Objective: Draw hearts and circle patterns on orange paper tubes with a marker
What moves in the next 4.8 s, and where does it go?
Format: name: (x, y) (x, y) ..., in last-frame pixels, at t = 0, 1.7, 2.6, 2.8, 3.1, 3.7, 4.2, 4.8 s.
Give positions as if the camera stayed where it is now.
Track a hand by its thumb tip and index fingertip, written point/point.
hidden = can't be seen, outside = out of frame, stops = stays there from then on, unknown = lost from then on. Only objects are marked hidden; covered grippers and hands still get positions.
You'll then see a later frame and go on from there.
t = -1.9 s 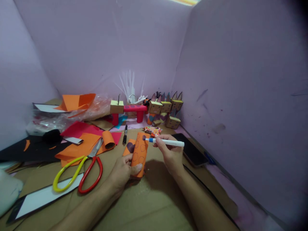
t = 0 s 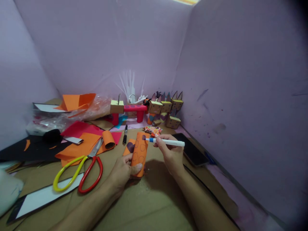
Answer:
white marker with blue band: (166, 142) (169, 141) (165, 143) (168, 142) (166, 141) (167, 142) (174, 136) (155, 143)
right hand: (157, 138)/(156, 140) (160, 137)/(159, 138) (156, 140)/(155, 141) (159, 138)/(158, 140) (157, 138)/(157, 139) (157, 138)/(157, 140) (166, 132)/(163, 129) (147, 151)/(146, 140)

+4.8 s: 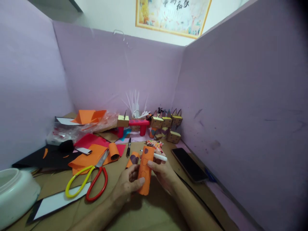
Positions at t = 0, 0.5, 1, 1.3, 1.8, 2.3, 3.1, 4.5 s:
orange paper tube with circles: (145, 170) (143, 171) (143, 174) (143, 175) (140, 172) (137, 166) stops
white marker with blue band: (156, 156) (152, 157) (152, 157) (152, 159) (151, 158) (159, 165) (157, 162) (157, 162)
left hand: (146, 178)/(146, 168) (148, 188)/(149, 175) (149, 186)/(146, 179) (147, 187)/(147, 177) (146, 183)/(145, 176) (144, 176)/(142, 171) stops
right hand: (148, 163)/(148, 153) (147, 165)/(145, 154) (147, 160)/(144, 153) (146, 161)/(145, 154) (148, 157)/(146, 152) (155, 162)/(152, 162) (152, 159)/(150, 159) (152, 159)/(150, 162)

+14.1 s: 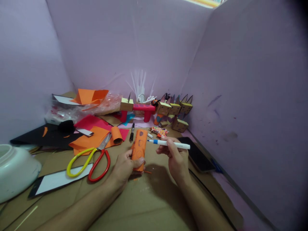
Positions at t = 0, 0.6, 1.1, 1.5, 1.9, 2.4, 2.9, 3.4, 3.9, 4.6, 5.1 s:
white marker with blue band: (169, 144) (165, 151) (163, 152) (163, 153) (162, 152) (162, 152) (163, 153) (167, 151) (164, 152) stops
right hand: (168, 140)/(163, 140) (157, 148)/(156, 147) (155, 149)/(153, 148) (154, 151)/(153, 151) (154, 149)/(153, 149) (154, 149)/(152, 149) (155, 150)/(153, 149) (158, 147)/(157, 147) (155, 149)/(154, 149) (155, 149)/(154, 151) (156, 149)/(155, 152)

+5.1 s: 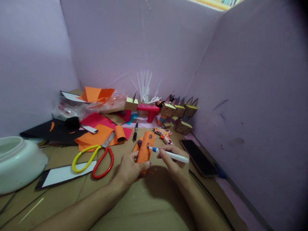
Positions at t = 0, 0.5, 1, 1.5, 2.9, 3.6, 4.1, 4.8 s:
white marker with blue band: (168, 154) (168, 154) (170, 152) (169, 154) (169, 153) (173, 151) stops
right hand: (160, 150)/(159, 153) (160, 151)/(158, 153) (162, 148)/(160, 151) (161, 149)/(159, 152) (161, 149)/(159, 151) (166, 147)/(164, 150) (169, 142)/(162, 146) (168, 143)/(163, 145)

